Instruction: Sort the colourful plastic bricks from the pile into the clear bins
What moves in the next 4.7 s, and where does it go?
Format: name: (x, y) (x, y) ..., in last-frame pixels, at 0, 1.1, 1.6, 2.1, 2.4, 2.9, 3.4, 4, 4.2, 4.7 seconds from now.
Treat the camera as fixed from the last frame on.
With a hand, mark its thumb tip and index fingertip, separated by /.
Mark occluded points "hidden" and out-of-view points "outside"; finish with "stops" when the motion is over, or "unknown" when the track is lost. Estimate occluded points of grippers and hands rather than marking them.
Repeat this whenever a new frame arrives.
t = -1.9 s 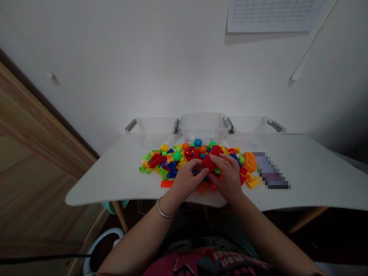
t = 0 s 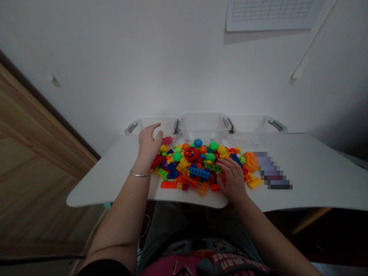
light blue wheeled brick: (200, 172) (203, 174) (201, 167) (178, 151) (143, 122) (163, 125) (166, 142) (160, 145) stops
left hand: (161, 132)/(161, 125) (199, 175)/(204, 170) (196, 170)/(200, 162) (181, 156)/(177, 148) (146, 125)/(141, 122) (165, 128)/(163, 126) (165, 129)/(163, 132) (162, 149)/(161, 140) (155, 162)/(153, 157) (156, 168)/(156, 164)

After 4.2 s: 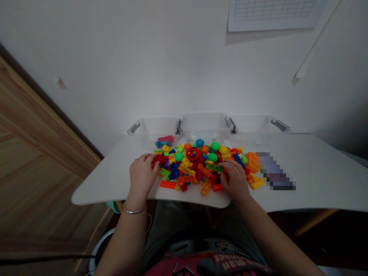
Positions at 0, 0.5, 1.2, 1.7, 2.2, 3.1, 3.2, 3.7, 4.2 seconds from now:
small red toy piece: (158, 159) (159, 160) (159, 159) (150, 132) (165, 130) hidden hidden hidden hidden
left hand: (157, 161)/(156, 156) (158, 168)/(158, 163) (158, 166)/(161, 162) (148, 135)/(148, 131) (162, 129)/(162, 128) (163, 145)/(162, 137) (166, 158)/(165, 148) (172, 181)/(178, 171) (172, 179)/(179, 171)

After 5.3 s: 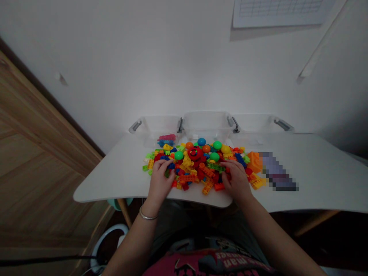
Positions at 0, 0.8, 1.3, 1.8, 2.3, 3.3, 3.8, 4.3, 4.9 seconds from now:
dark blue wheeled brick: (170, 168) (158, 140) (152, 126) (152, 131) (152, 137) stops
long orange brick: (188, 178) (188, 178) (188, 178) (188, 178) (190, 177) (187, 173) (156, 136) (154, 131) (152, 127)

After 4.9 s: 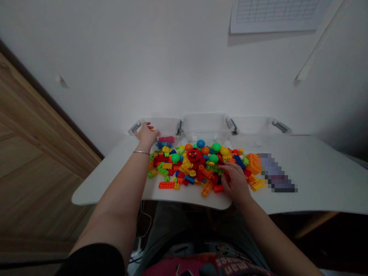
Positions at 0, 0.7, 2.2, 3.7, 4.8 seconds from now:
long orange brick: (152, 130) (150, 144) stops
round red smiley toy: (194, 155) (193, 153) (213, 165) (242, 138) (241, 142)
left hand: (157, 132)/(151, 124) (194, 151)/(196, 143) (213, 174)/(214, 161) (204, 178)/(203, 163) (205, 179)/(204, 163)
right hand: (223, 174)/(218, 168) (223, 174)/(218, 168) (219, 173)/(220, 159) (240, 136)/(238, 138) (255, 151)/(260, 142)

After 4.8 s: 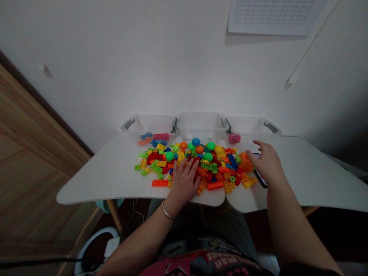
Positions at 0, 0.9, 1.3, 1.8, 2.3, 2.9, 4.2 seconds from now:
large light orange block: (246, 162) (248, 156) (242, 151) (246, 138) (206, 119) (201, 136) (206, 135)
right hand: (247, 150)/(252, 141) (246, 159)/(251, 154) (242, 159)/(248, 151) (242, 150)/(252, 138) (209, 121)/(211, 114) (207, 124)/(208, 128) (206, 158)/(206, 149)

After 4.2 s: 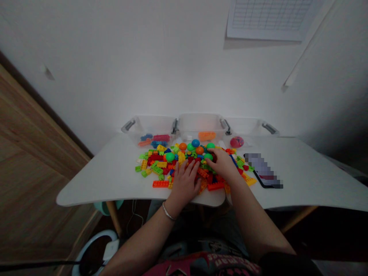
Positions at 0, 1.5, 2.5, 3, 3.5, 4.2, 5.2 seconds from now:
green ball piece: (209, 156) (243, 122) (246, 140) (246, 140) (246, 140) (246, 140) hidden
blue ball piece: (195, 143) (195, 143) (195, 143) (195, 143) (194, 143) (195, 144) (248, 117)
right hand: (206, 158)/(206, 150) (239, 124)/(246, 114) (242, 131)/(243, 130) (215, 134)/(216, 126) (194, 148)/(193, 139) (195, 147)/(196, 139) (244, 122)/(252, 114)

